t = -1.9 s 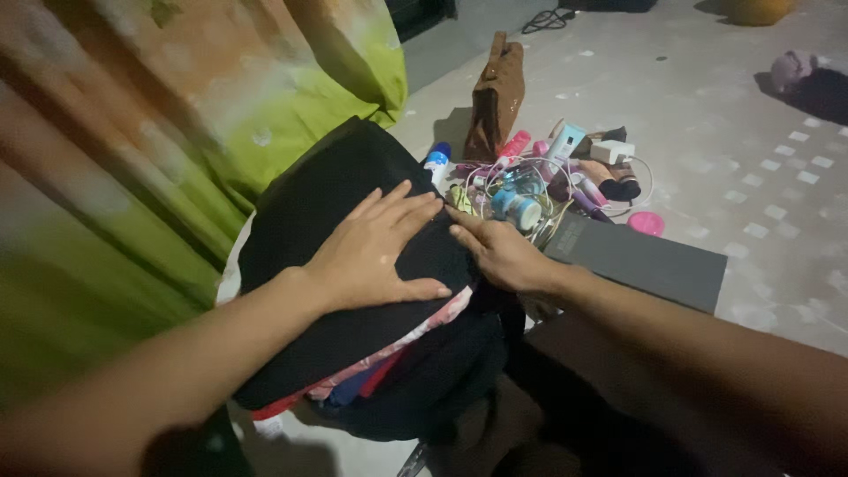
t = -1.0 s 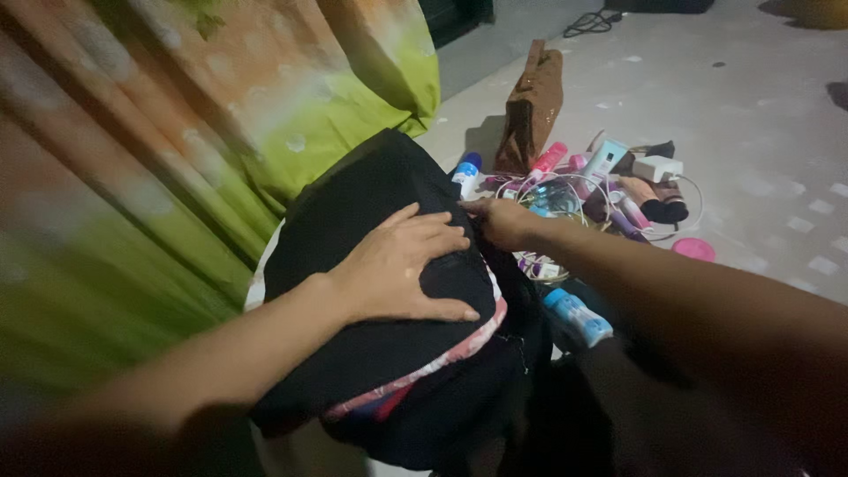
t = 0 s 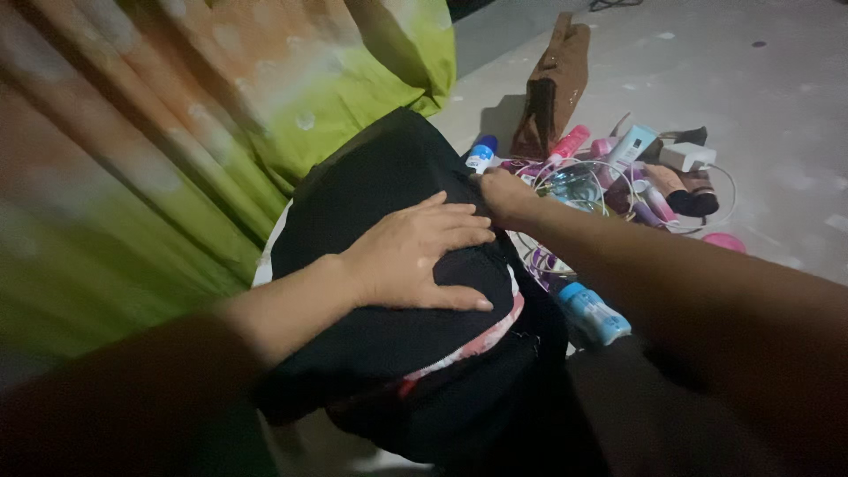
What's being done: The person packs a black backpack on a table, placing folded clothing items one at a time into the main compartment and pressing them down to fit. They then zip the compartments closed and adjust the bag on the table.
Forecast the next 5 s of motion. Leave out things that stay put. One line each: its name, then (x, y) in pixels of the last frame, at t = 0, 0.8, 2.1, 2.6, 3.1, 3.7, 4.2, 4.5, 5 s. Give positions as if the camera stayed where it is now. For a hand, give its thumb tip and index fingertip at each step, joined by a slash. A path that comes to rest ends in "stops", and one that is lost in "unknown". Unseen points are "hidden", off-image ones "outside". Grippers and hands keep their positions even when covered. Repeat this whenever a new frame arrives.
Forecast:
black backpack: (404, 291) (402, 297) (381, 315) (377, 320) (377, 318) (382, 316) (387, 306) (378, 312) (379, 305)
left hand: (478, 310)/(485, 237) (492, 310)/(493, 238) (483, 326)/(506, 259) (464, 362)/(499, 276) (469, 363)/(499, 281) (454, 380)/(506, 289) (478, 367)/(517, 298) (483, 364)/(519, 294) (485, 306)/(520, 246)
right hand: (487, 206)/(472, 180) (528, 236)/(524, 225) (510, 348)/(529, 345) (515, 346)/(553, 344) (515, 341)/(530, 345) (541, 306)/(540, 250) (559, 302)/(568, 290) (553, 347)/(552, 320) (516, 384)/(554, 341)

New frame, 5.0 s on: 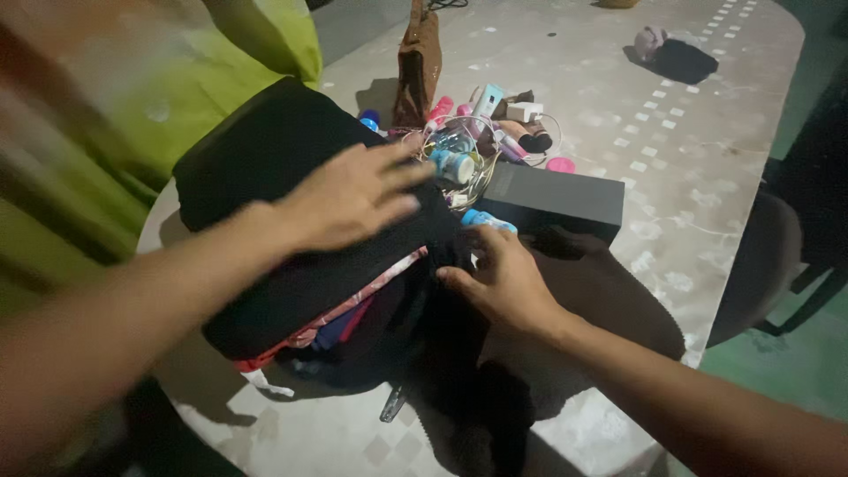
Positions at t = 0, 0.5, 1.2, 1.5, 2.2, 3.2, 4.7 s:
black backpack: (318, 238) (320, 235) (307, 229) (298, 225) (285, 217) (257, 223) (288, 217)
left hand: (412, 213)/(427, 166) (400, 149)/(387, 133) (368, 112)/(335, 127) (373, 136)/(378, 109) (408, 226)/(410, 213) (412, 205)/(421, 186) (427, 211)/(423, 186)
right hand: (446, 276)/(465, 240) (416, 297)/(460, 235) (454, 209)/(431, 184) (451, 212)/(460, 171) (446, 267)/(443, 257) (385, 281)/(393, 286) (441, 171)/(443, 162)

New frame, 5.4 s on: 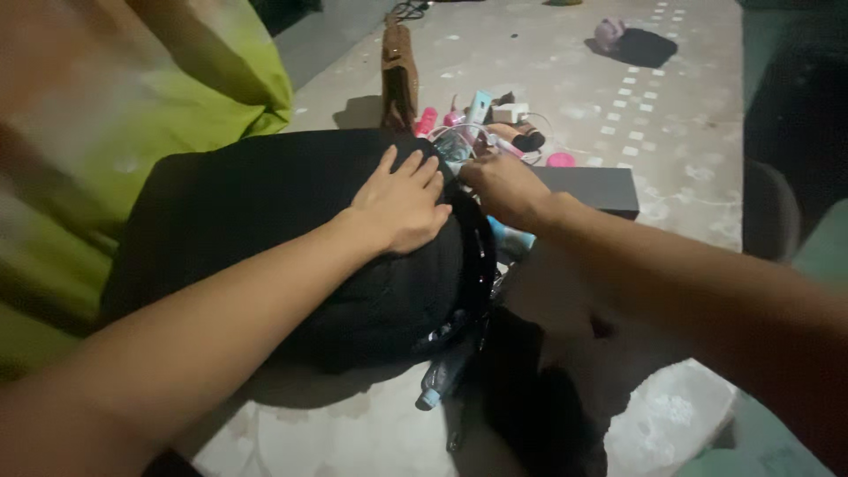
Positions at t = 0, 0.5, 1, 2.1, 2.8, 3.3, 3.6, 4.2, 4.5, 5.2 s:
black backpack: (305, 249) (286, 247) (282, 250) (278, 247) (274, 258) (270, 261) (263, 261) (268, 262) (272, 263) (284, 253)
left hand: (444, 210)/(436, 171) (443, 211)/(439, 170) (446, 217)/(444, 176) (424, 334)/(441, 261) (395, 319)/(438, 281) (395, 314)/(430, 270) (393, 311)/(424, 263) (398, 313)/(435, 262) (404, 311)/(437, 259) (410, 307)/(443, 256)
right hand: (483, 196)/(471, 185) (480, 260)/(475, 242) (480, 281)/(478, 273) (453, 306)/(465, 290) (458, 266)/(454, 240) (472, 283)/(474, 264) (458, 335)/(464, 323) (391, 390)/(401, 380) (337, 392)/(342, 387) (282, 367)/(297, 359)

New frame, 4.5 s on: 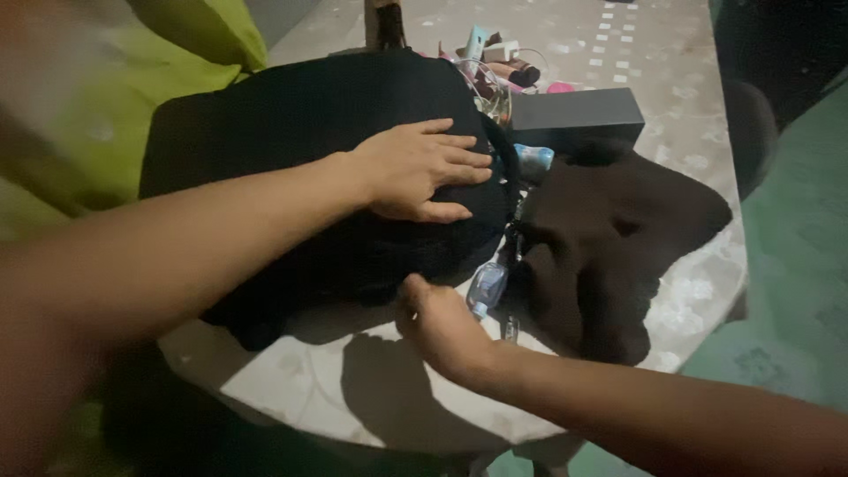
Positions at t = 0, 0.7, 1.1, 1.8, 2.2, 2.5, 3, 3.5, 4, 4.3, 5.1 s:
left hand: (463, 221)/(483, 173) (467, 217)/(487, 170) (446, 130)/(413, 72) (409, 98)/(364, 60) (409, 106)/(366, 69) (410, 109)/(368, 72) (418, 114)/(376, 71) (416, 91)/(382, 58) stops
right hand: (405, 308)/(409, 303) (339, 301)/(349, 293) (446, 260)/(441, 253) (427, 159)/(428, 87) (417, 168)/(421, 99) (418, 166)/(424, 102) (432, 138)/(432, 90) (420, 71)/(403, 60) (418, 60)/(409, 59) (420, 57)/(415, 59) (453, 104)/(445, 98)

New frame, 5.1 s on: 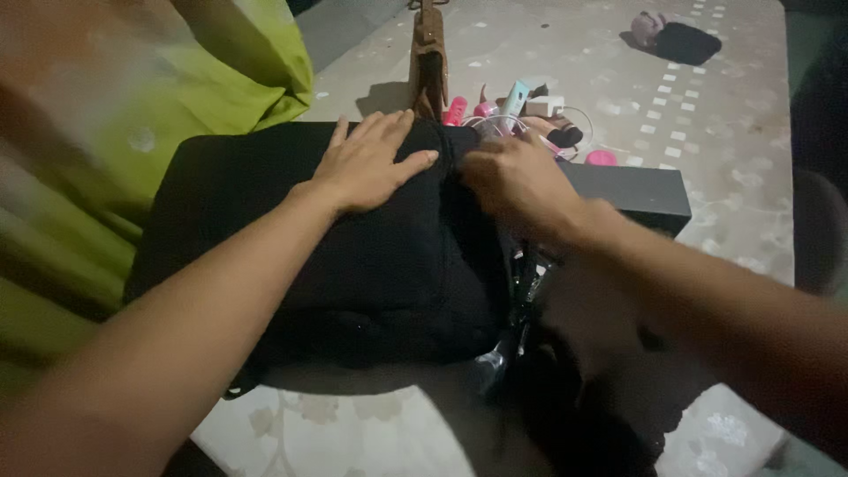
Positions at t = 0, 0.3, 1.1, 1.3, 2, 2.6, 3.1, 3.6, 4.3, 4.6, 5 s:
left hand: (432, 159)/(404, 113) (429, 162)/(403, 115) (442, 220)/(452, 204) (444, 221)/(450, 202) (420, 192)/(428, 184) (434, 221)/(436, 155) (439, 232)/(433, 162) (441, 232)/(438, 165) (439, 210)/(421, 146) (436, 207)/(421, 143) (449, 230)/(413, 138)
right hand: (470, 178)/(462, 169) (468, 241)/(468, 233) (470, 304)/(477, 299) (468, 325)/(476, 322) (446, 349)/(449, 339) (484, 280)/(495, 275) (464, 139)/(475, 144) (439, 117)/(440, 112) (473, 172)/(473, 168) (474, 266)/(478, 258) (423, 350)/(429, 344)

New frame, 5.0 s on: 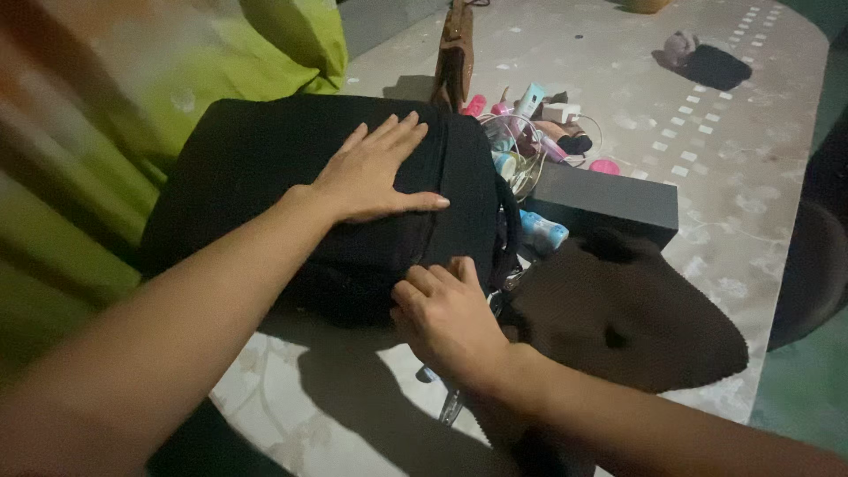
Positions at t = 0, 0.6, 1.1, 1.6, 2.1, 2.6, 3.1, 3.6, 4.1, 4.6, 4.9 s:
black backpack: (331, 215) (329, 224) (328, 273) stops
bundle of pink and black rolled garments: (705, 61) (705, 61) (705, 61) (705, 61) (705, 61) (709, 73) (704, 69) (706, 73) (743, 101) (772, 120) outside
left hand: (440, 209)/(419, 123) (434, 197)/(438, 122) (608, 201)/(613, 151) (640, 207)/(627, 179) (657, 211)/(642, 168) (626, 206)/(636, 175) (666, 217)/(647, 175) (678, 193)/(644, 166) (660, 162)/(610, 160) (691, 141)/(629, 152) (749, 156)/(657, 135)
right hand: (399, 311)/(405, 306) (549, 223)/(564, 202) (645, 168)/(660, 148) (676, 146)/(689, 126) (656, 135)/(667, 103) (663, 113)/(663, 79) (662, 106)/(665, 79) (651, 129)/(645, 104) (659, 173)/(647, 142) (678, 155)/(680, 126) (685, 159)/(675, 126)

